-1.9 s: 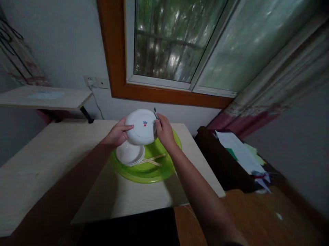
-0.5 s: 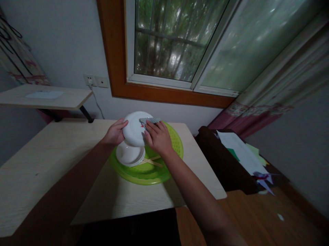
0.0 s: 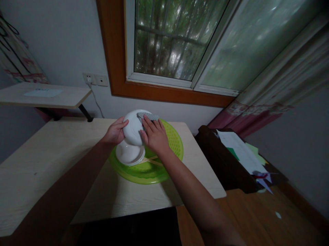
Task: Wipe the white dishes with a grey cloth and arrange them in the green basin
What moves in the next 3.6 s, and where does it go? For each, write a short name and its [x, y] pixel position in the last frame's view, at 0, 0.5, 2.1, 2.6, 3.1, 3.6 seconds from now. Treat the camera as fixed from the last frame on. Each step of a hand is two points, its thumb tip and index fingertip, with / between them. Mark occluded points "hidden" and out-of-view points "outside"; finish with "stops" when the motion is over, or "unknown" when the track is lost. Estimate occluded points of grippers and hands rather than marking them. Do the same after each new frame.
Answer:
grey cloth: [147, 120] [141, 124] [141, 124] [148, 121] [142, 123] [148, 124]
right hand: [141, 132]/[140, 120] [140, 139]/[134, 132] [139, 139]/[133, 130] [145, 130]/[142, 122] [139, 137]/[134, 126] [146, 131]/[143, 129]

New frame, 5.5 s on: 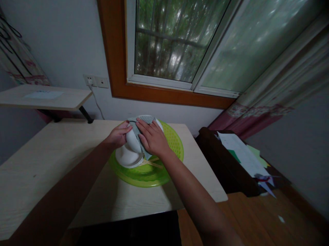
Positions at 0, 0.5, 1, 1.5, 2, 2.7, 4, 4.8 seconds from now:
white plate with small flower print: [142, 133] [140, 128] [146, 120] [144, 125] [143, 128] [142, 127] [137, 126] [137, 127]
grey cloth: [141, 128] [153, 133] [155, 130] [155, 128] [154, 128] [153, 127] [141, 125] [144, 128]
left hand: [134, 127]/[137, 122] [128, 122]/[130, 121] [134, 124]/[131, 122] [139, 128]/[132, 122] [139, 131]/[134, 123] [140, 131]/[135, 125] [136, 127]/[132, 122] [137, 129]/[132, 123]
right hand: [140, 136]/[135, 123] [154, 125]/[157, 115] [156, 124]/[163, 116] [155, 127]/[161, 116] [153, 129]/[157, 117] [154, 130]/[155, 117] [141, 127]/[137, 116] [147, 122]/[146, 113]

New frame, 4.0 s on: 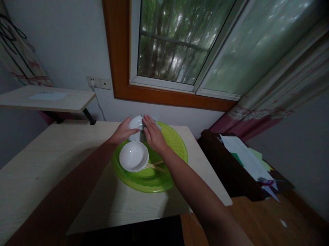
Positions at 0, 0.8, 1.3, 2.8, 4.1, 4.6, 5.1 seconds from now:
grey cloth: [145, 128] [147, 130] [143, 128] [153, 126] [149, 131] [142, 121] [149, 128]
right hand: [145, 130]/[141, 119] [151, 125]/[150, 115] [145, 127]/[140, 117] [151, 127]/[156, 113] [152, 126]/[149, 117] [139, 135]/[136, 122] [151, 125]/[150, 116]

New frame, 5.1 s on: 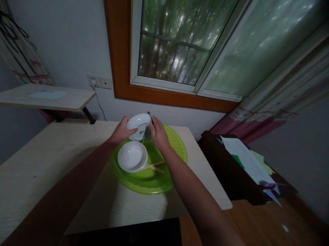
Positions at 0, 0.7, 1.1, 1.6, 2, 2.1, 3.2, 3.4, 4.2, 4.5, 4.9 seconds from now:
grey cloth: [148, 128] [142, 122] [150, 127] [141, 122] [141, 124] [141, 125] [142, 126] [142, 126] [147, 126] stops
right hand: [150, 125]/[150, 116] [144, 130]/[141, 118] [150, 125]/[150, 115] [143, 130]/[140, 118] [143, 130]/[140, 118] [143, 130]/[140, 118] [143, 130]/[140, 118] [143, 130]/[140, 118] [147, 128]/[145, 117] [146, 127]/[144, 117] [145, 128]/[142, 117]

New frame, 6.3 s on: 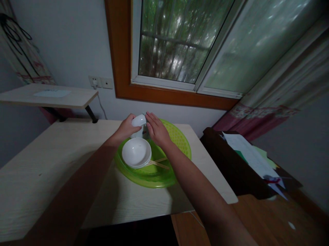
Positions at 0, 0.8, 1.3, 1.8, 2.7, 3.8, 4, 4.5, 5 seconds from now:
grey cloth: [146, 124] [146, 126] [149, 121] [148, 121] [147, 122] [145, 120] [144, 117] [143, 116] [145, 119]
left hand: [140, 128]/[136, 122] [140, 128]/[136, 121] [138, 123]/[133, 117] [138, 123]/[132, 117] [137, 123]/[132, 117] stops
right hand: [147, 125]/[144, 115] [146, 126]/[144, 115] [150, 122]/[148, 113] [149, 123]/[147, 113] [148, 123]/[146, 113] [146, 124]/[144, 114] [141, 129]/[137, 118] [142, 127]/[138, 116] [146, 124]/[143, 114]

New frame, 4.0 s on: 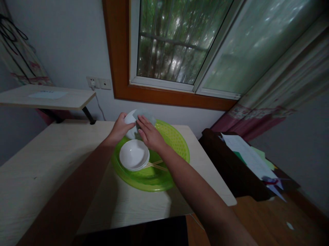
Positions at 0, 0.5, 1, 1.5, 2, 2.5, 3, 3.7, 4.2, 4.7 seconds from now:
grey cloth: [141, 119] [141, 118] [143, 120] [148, 121] [138, 118] [143, 122] [141, 122] [138, 120] [147, 124] [139, 118]
right hand: [139, 131]/[135, 120] [139, 129]/[136, 118] [144, 125]/[141, 115] [146, 122]/[148, 111] [139, 129]/[135, 116] [144, 126]/[144, 112] [142, 128]/[140, 114] [137, 132]/[133, 119] [148, 122]/[150, 112] [138, 128]/[135, 115]

